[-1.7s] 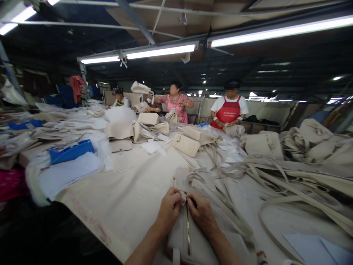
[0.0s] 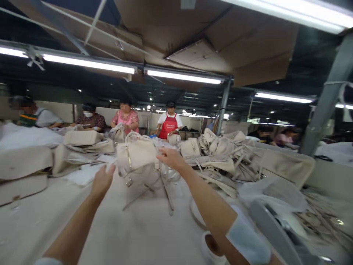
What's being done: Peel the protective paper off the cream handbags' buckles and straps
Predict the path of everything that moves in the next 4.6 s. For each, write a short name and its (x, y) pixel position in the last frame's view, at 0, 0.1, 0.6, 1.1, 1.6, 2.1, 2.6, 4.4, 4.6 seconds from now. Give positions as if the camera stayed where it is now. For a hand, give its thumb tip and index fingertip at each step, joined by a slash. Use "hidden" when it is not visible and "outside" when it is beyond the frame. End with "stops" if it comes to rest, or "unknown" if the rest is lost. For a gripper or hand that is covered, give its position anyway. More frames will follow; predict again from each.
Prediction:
cream backpack with gold zipper: (138, 160) (136, 172) stops
cream backpack with gold buckle flap: hidden hidden (213, 163) (212, 162) (188, 185) (175, 206) (174, 204) outside outside
right hand: (160, 157)/(160, 151) (170, 162)/(168, 159) (205, 176)/(202, 174) (187, 161)/(188, 162) (174, 165)/(180, 163) outside (153, 220)/(149, 221) outside/(152, 259) outside

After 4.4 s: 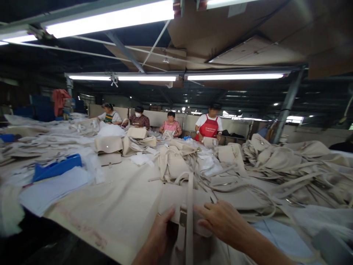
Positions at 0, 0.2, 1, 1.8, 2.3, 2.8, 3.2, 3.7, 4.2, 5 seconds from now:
cream backpack with gold buckle flap: (186, 225) (188, 221) (189, 236) (190, 235) (188, 234) (189, 236) (190, 237) (188, 238) stops
left hand: (176, 208)/(181, 209) (183, 213)/(184, 215) (180, 212)/(184, 220) (199, 233)/(199, 246) (199, 230)/(198, 247) (201, 240)/(200, 256) (201, 237)/(199, 246) (205, 241)/(203, 261) (204, 238)/(202, 256) (201, 241)/(197, 252)
right hand: (196, 220)/(194, 215) (186, 246)/(176, 218) (203, 239)/(194, 226) (204, 235)/(196, 226) (197, 225)/(196, 235) (191, 227)/(188, 233) (211, 232)/(199, 226) (196, 221)/(193, 229) (203, 236)/(196, 232) (199, 213)/(201, 224)

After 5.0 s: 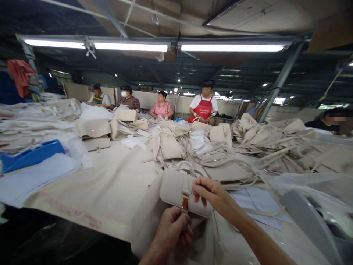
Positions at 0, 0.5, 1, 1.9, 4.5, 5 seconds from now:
cream backpack with gold buckle flap: (179, 215) (182, 216) (190, 213) (179, 215) hidden (176, 218)
left hand: (194, 214)/(190, 222) (194, 210)/(190, 217) (193, 182)/(190, 185) (182, 219)/(175, 212) unknown

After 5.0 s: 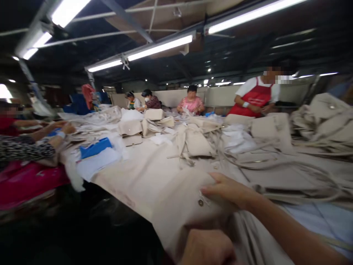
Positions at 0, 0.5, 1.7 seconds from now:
cream backpack with gold buckle flap: (196, 213) (205, 208) (212, 209)
left hand: outside (196, 195)/(195, 192) (247, 260)/outside
right hand: (202, 191)/(199, 188) (214, 182)/(206, 171) (257, 196)/(253, 200)

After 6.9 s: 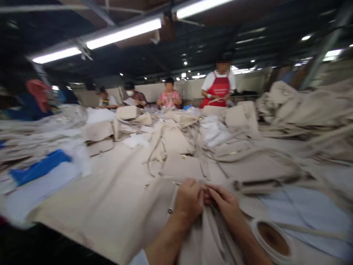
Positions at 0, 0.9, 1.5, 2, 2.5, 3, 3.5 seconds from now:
cream backpack with gold buckle flap: (182, 213) (193, 214) (194, 215) (194, 214) (192, 213) (190, 214) (192, 217)
right hand: (206, 184)/(203, 183) (211, 193)/(212, 199) (213, 191)/(209, 192) (215, 189)/(211, 189) (217, 190)/(214, 200) (217, 189)/(213, 190) (209, 193)/(212, 203)

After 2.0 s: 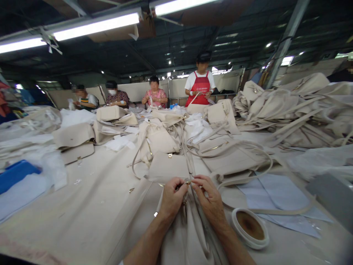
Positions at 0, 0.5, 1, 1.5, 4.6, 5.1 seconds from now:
right hand: (194, 185)/(191, 185) (195, 185)/(194, 196) (196, 184)/(193, 185) (188, 189)/(192, 199) unknown

